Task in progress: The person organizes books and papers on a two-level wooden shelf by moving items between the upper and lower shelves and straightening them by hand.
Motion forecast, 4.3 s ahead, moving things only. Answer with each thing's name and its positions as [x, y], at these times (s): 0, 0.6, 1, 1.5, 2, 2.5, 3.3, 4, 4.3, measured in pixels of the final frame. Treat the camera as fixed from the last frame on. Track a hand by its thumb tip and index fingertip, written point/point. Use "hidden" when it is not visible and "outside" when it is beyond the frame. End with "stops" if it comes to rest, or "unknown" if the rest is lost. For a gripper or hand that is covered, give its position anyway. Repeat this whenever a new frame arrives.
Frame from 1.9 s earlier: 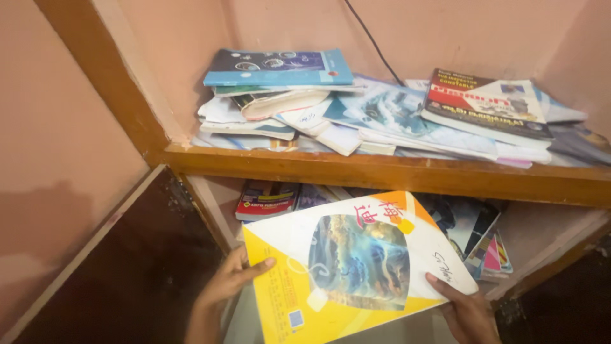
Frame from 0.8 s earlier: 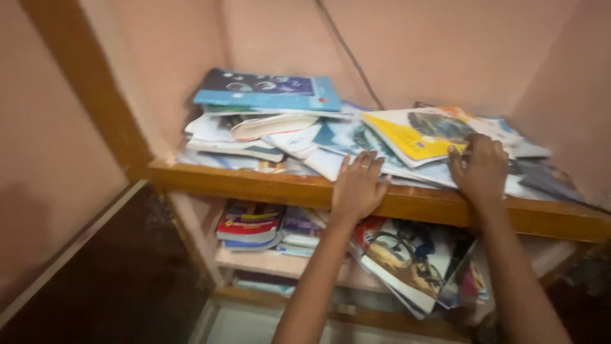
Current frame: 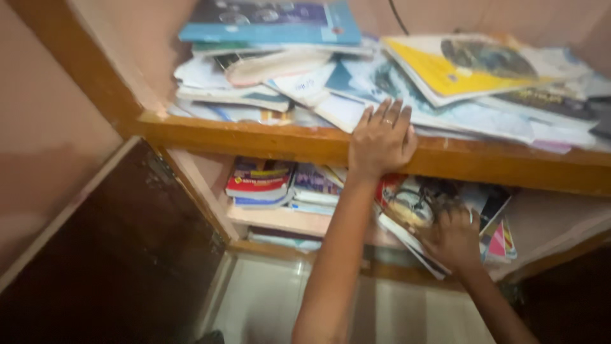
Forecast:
notebook with cyclist cover: [420, 210] [431, 213] [437, 220] [520, 195] outside outside [270, 33] stops
black notebook with skier cover: [489, 205] [489, 205] [489, 205] [489, 205] [489, 205] [489, 205] [489, 205] [447, 212] [416, 218]
left hand: [410, 127]/[407, 106] [408, 125]/[408, 105] [411, 126]/[408, 100] [411, 138]/[409, 97] [323, 121]/[295, 79] [328, 122]/[303, 86] [336, 140]/[308, 88] [338, 145]/[306, 100] [349, 209]/[316, 185]
right hand: [419, 230]/[434, 207] [411, 254]/[400, 226] [444, 254]/[429, 231] [539, 177]/[561, 137] outside [286, 53]/[269, 37] [355, 190]/[340, 167] [427, 257]/[428, 233] [412, 265]/[405, 244]

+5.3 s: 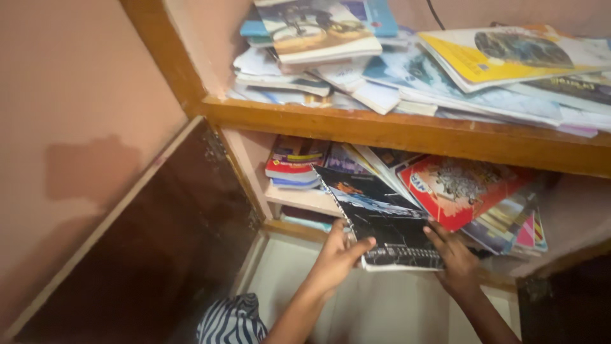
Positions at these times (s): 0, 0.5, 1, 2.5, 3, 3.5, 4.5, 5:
black notebook with skier cover: [382, 218] [343, 124] [305, 37] [309, 12] [328, 29] stops
red cricket notebook: [463, 188] [463, 188] [463, 188] [463, 188] [463, 188] [461, 193] [421, 195] [392, 241]
left hand: [374, 241]/[361, 221] [299, 231]/[290, 166] [292, 96]/[265, 66] [321, 75]/[299, 51] [395, 147]/[382, 114] [392, 150]/[379, 116] [396, 214]/[394, 211] [362, 249]/[357, 247]
right hand: [433, 258]/[427, 228] [439, 162]/[436, 160] [356, 99]/[371, 48] [395, 55]/[405, 58] [401, 175]/[405, 143] [471, 223]/[464, 236] [434, 236]/[432, 253] [442, 241]/[456, 217]

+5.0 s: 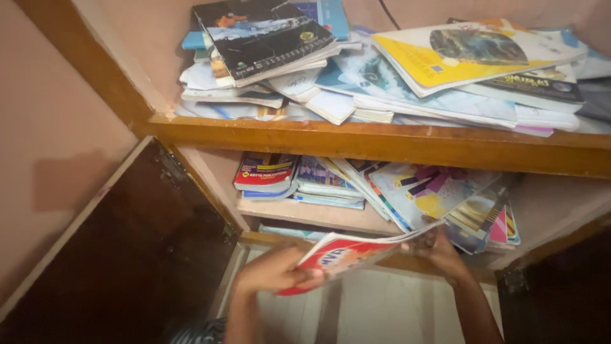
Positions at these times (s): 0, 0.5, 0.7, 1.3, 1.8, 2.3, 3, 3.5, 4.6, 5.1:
red cricket notebook: [353, 256] [502, 60] [541, 35] [532, 69] [521, 63] stops
notebook with violinist cover: [425, 191] [425, 191] [425, 191] [425, 191] [417, 192] [421, 195] [426, 193] [418, 205] [361, 293] [430, 100]
left hand: [320, 271]/[318, 267] [340, 82]/[330, 56] [398, 98]/[381, 71] [391, 108]/[382, 94] [379, 154]/[373, 122] [376, 163]/[369, 133] [371, 228]/[354, 211] [379, 221]/[385, 232] [373, 305]/[343, 277] [332, 235]/[313, 194]
right hand: [409, 245]/[422, 219] [603, 90]/outside [607, 83]/outside [511, 121]/[514, 135] [429, 237]/[435, 212] [410, 235]/[417, 214] [404, 232]/[414, 217] [414, 252]/[406, 237] [399, 255]/[381, 256] [429, 218]/[497, 137]

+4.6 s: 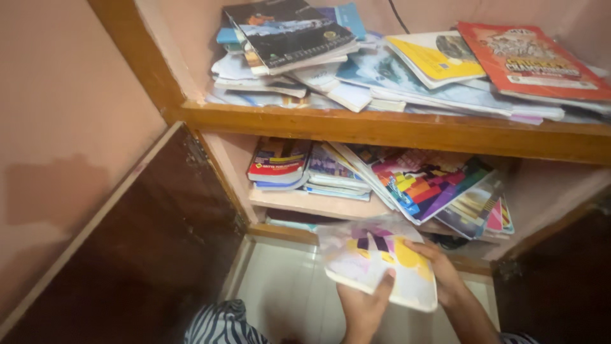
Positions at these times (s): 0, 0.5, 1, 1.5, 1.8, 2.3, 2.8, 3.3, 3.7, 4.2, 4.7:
notebook with violinist cover: [380, 260] [454, 75] outside [474, 26] [464, 45] [453, 49] stops
colorful Overcome Obstacles notebook: [428, 180] [428, 180] [428, 180] [428, 180] [428, 180] [428, 180] [429, 180] [426, 182] [430, 188] [394, 200] [353, 221]
left hand: [390, 273]/[361, 250] [355, 208]/[337, 173] [402, 80]/[368, 46] [391, 101]/[371, 82] [391, 98]/[373, 83] [384, 101]/[368, 86] [379, 101]/[371, 83] [378, 102]/[369, 85] [368, 151]/[366, 122] [344, 206]/[353, 210] [346, 257]/[341, 239]
right hand: [410, 236]/[393, 238] [448, 178]/[506, 111] [473, 78]/[523, 55] [527, 69]/[568, 49] [512, 67]/[537, 51] [457, 103]/[498, 79] [425, 217]/[413, 238] [419, 218]/[409, 221] [420, 220]/[423, 215] [426, 238]/[422, 227] [407, 255]/[401, 236]

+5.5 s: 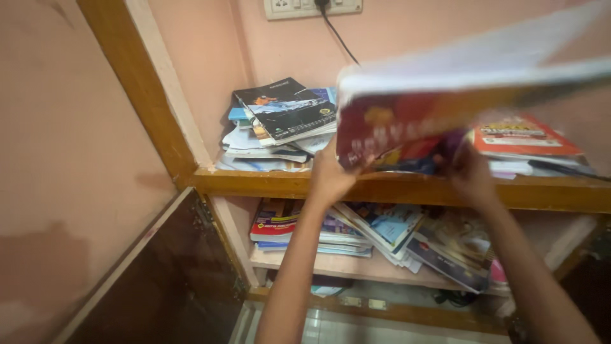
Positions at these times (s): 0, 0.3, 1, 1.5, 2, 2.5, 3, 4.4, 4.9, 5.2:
colorful Overcome Obstacles notebook: [430, 119] [416, 79] [493, 126] [479, 125] stops
dark notebook with golden swan cover: [453, 248] [453, 248] [453, 248] [453, 248] [453, 237] [447, 242] [421, 251] [321, 116] [320, 104] [320, 104]
left hand: [373, 161]/[355, 142] [369, 153]/[358, 150] [389, 153]/[378, 131] [388, 159]/[365, 133] [375, 160]/[372, 150] [373, 174]/[370, 158] [381, 279]/[387, 279] [348, 155]/[325, 146] [350, 148]/[338, 146] [348, 173]/[343, 160]
right hand: [436, 159]/[445, 154] [428, 162]/[442, 156] [547, 158]/[545, 163] [510, 171]/[549, 163] [431, 284]/[442, 247] [443, 293]/[436, 259] [425, 302]/[408, 279] [424, 213]/[412, 219] [400, 147]/[407, 138] [395, 191]/[401, 168]

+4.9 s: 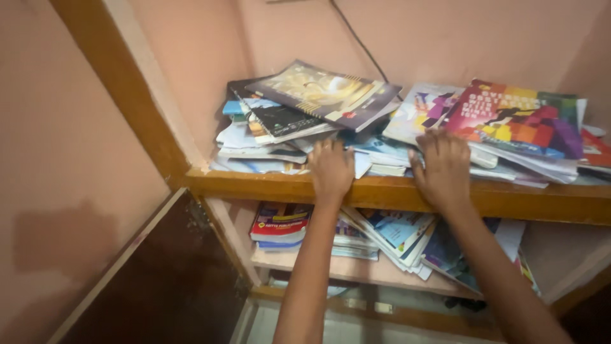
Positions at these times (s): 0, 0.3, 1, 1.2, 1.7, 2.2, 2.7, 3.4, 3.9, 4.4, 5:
teal notebook with white labels: [463, 250] [463, 250] [471, 252] [469, 255] [429, 255] [446, 227] [469, 74] [475, 123] [469, 143] stops
white notebook with teal wave picture: hidden hidden hidden hidden [472, 274] [472, 274] [472, 274] [472, 274] [472, 274] [459, 248] [439, 265]
left hand: [354, 150]/[341, 147] [352, 179]/[347, 163] [360, 193]/[354, 173] [360, 193]/[353, 173] [390, 293]/[386, 240] [399, 254]/[390, 225] [419, 126]/[442, 92] [432, 166]/[415, 134] [396, 257]/[390, 224] [384, 293]/[377, 260] [387, 280]/[391, 284]
right hand: [412, 151]/[419, 139] [406, 198]/[412, 171] [451, 294]/[463, 263] [460, 295]/[460, 266] [456, 285]/[437, 262] [528, 210]/[527, 177] [570, 131]/[568, 117] [471, 156]/[476, 155] [454, 242]/[456, 224] [447, 300]/[451, 267] [425, 320]/[410, 299]

